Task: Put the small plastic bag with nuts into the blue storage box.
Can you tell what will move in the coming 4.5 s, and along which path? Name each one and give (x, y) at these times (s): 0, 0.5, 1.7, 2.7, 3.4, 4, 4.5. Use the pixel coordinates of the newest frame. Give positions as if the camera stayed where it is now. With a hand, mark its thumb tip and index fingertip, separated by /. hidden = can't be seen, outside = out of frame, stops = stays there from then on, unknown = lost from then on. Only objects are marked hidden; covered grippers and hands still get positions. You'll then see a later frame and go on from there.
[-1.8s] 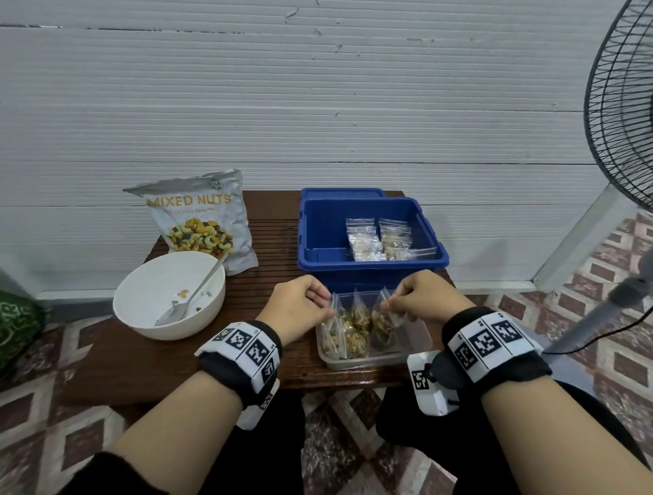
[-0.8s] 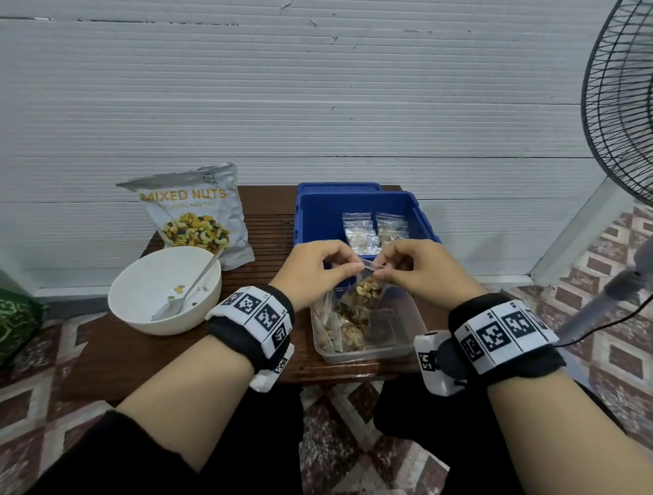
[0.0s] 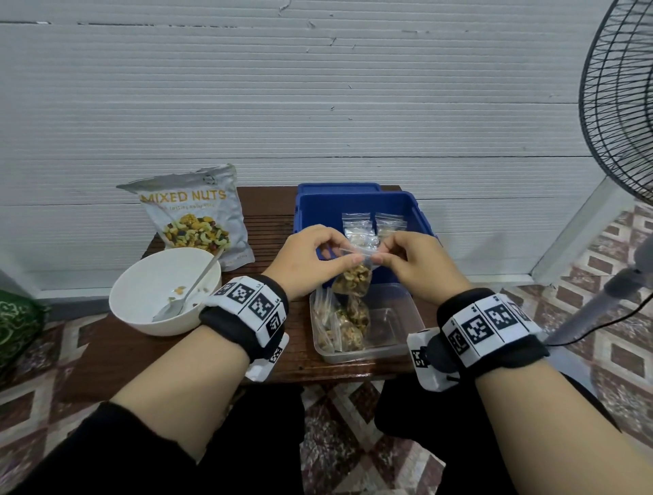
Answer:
small zip bag of nuts: (354, 276) (356, 275) (358, 274) (365, 174) (321, 228) (317, 224) (319, 229)
left hand: (359, 259)/(354, 255) (357, 257)/(356, 255) (352, 252)/(351, 242) (281, 205)/(280, 206) (302, 211)/(293, 198) (301, 209)/(292, 201) (304, 232)/(287, 226)
right hand: (369, 259)/(377, 262) (371, 257)/(373, 263) (363, 259)/(365, 261) (369, 149)/(371, 152) (320, 212)/(321, 215) (313, 202)/(318, 198) (337, 217)/(347, 223)

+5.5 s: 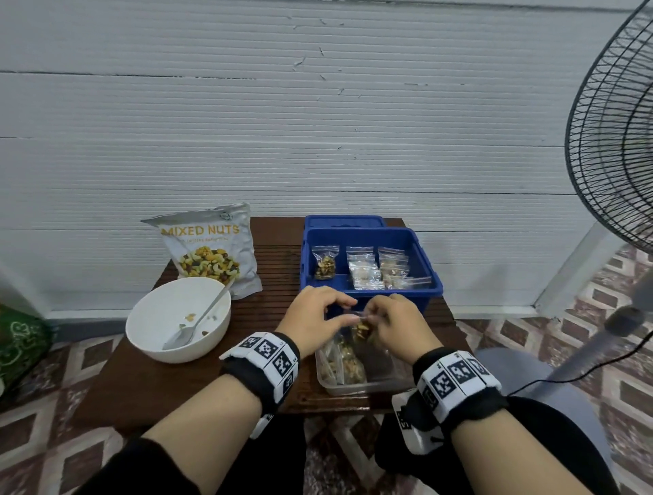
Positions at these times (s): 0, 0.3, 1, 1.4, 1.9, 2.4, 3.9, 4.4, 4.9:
small zip bag of nuts: (361, 329) (355, 329) (361, 332) (354, 333) (350, 258) (333, 265) (326, 270) stops
small zip bag of nuts: hidden hidden hidden hidden (340, 348) (340, 348) (340, 348) (332, 330) (335, 328)
left hand: (359, 319)/(358, 306) (352, 309)/(353, 314) (356, 308)/(356, 314) (353, 306)/(350, 304) (287, 247)/(293, 260) (301, 252)/(298, 253) (327, 323)/(322, 336) (342, 314)/(342, 320) (333, 318)/(330, 322)
right hand: (370, 320)/(363, 320) (370, 316)/(362, 310) (365, 316)/(370, 318) (361, 318)/(362, 321) (352, 239)/(351, 244) (328, 248)/(328, 250) (349, 329)/(348, 331) (347, 317)/(345, 318) (347, 320)/(348, 322)

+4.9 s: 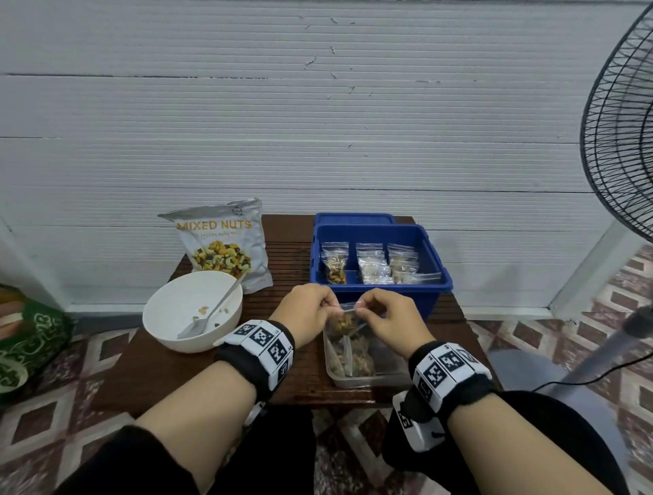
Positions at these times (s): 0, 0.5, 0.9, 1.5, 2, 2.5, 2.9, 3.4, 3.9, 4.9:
small zip bag of nuts: (344, 322) (345, 319) (344, 322) (343, 320) (344, 306) (350, 241) (337, 264) stops
left hand: (342, 311)/(339, 315) (337, 311)/(336, 311) (344, 313)/(341, 311) (336, 310)/(334, 311) (327, 280)/(325, 293) (302, 249)/(303, 248) (312, 250)/(311, 243) (313, 251)/(311, 240) (312, 252)/(310, 253) (353, 323)/(345, 330)
right hand: (356, 314)/(356, 315) (357, 309)/(358, 311) (354, 316)/(357, 316) (353, 312)/(355, 312) (354, 298)/(354, 300) (358, 225)/(356, 226) (347, 249)/(342, 254) (338, 256)/(336, 258) (330, 242)/(335, 240) (362, 342)/(359, 342)

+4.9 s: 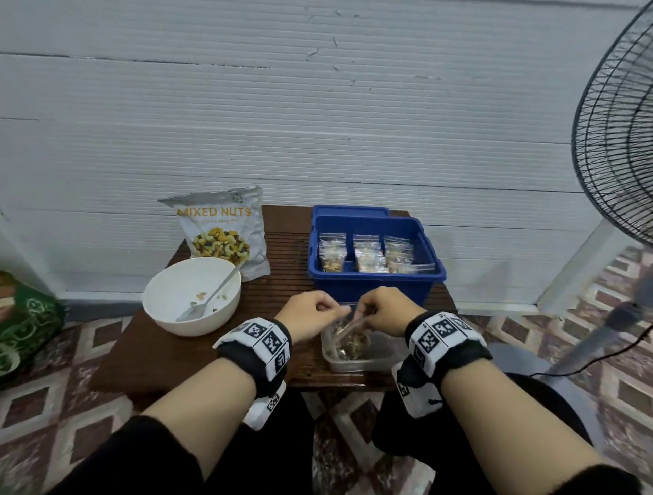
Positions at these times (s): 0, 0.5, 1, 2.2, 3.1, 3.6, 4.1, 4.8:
small zip bag of nuts: (353, 340) (355, 320) (358, 318) (333, 263) stops
left hand: (349, 309)/(342, 315) (346, 309)/(345, 309) (350, 304)/(350, 302) (311, 252)/(307, 254) (333, 305)/(323, 316) (332, 325)/(331, 328) (347, 321)/(346, 314) (352, 313)/(351, 310)
right hand: (357, 327)/(354, 327) (363, 312)/(372, 312) (359, 308)/(362, 308) (335, 255)/(332, 256) (332, 245)/(339, 252) (344, 338)/(347, 335) (356, 326)/(367, 323) (356, 316)/(365, 312)

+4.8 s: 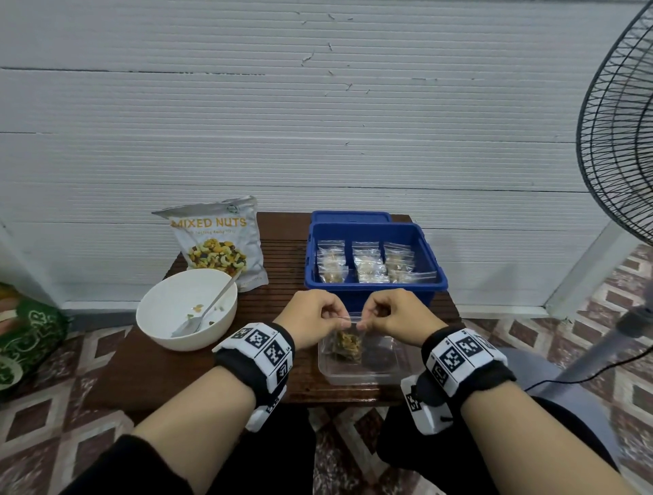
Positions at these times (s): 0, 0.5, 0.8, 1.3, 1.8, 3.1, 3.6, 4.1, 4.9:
small zip bag of nuts: (348, 340) (352, 335) (359, 319) (341, 253) (333, 279) stops
small zip bag of nuts: (340, 352) (340, 352) (340, 352) (340, 352) (340, 352) (337, 344) (341, 336) (345, 328) (350, 327)
left hand: (350, 327)/(349, 324) (349, 324)/(346, 319) (338, 289)/(334, 298) (300, 260)/(300, 258) (308, 256)/(305, 256) (315, 285)/(309, 287) (316, 298)/(312, 299) (331, 317)/(335, 306) (341, 310)/(341, 314)
right hand: (354, 330)/(363, 326) (352, 327)/(358, 324) (356, 310)/(367, 313) (341, 234)/(342, 238) (333, 263)/(331, 266) (337, 352)/(345, 345) (323, 346)/(328, 329) (350, 323)/(348, 325) (359, 316)/(368, 320)

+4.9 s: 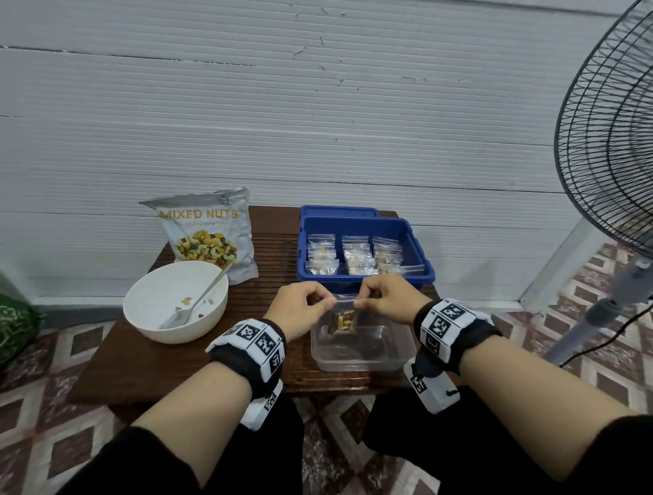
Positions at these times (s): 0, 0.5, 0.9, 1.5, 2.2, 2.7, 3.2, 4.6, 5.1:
small zip bag of nuts: (344, 316) (345, 319) (349, 268) (326, 260) (322, 263) stops
blue box lid with handle: (340, 212) (340, 212) (340, 212) (340, 212) (340, 212) (340, 212) (340, 212) (358, 186) (367, 183)
left hand: (334, 300)/(334, 304) (340, 303)/(341, 306) (299, 257)/(309, 274) (303, 254)/(296, 246) (302, 254)/(296, 246) (302, 256)/(297, 248) (299, 183)/(301, 192) (315, 198)/(304, 191) (313, 199)/(310, 198)
right hand: (352, 307)/(360, 310) (349, 307)/(350, 308) (350, 252)/(348, 251) (326, 256)/(325, 256) (321, 263)/(318, 265) (323, 246)/(323, 251) (399, 176)/(401, 182) (402, 198)/(401, 185) (422, 198)/(417, 182)

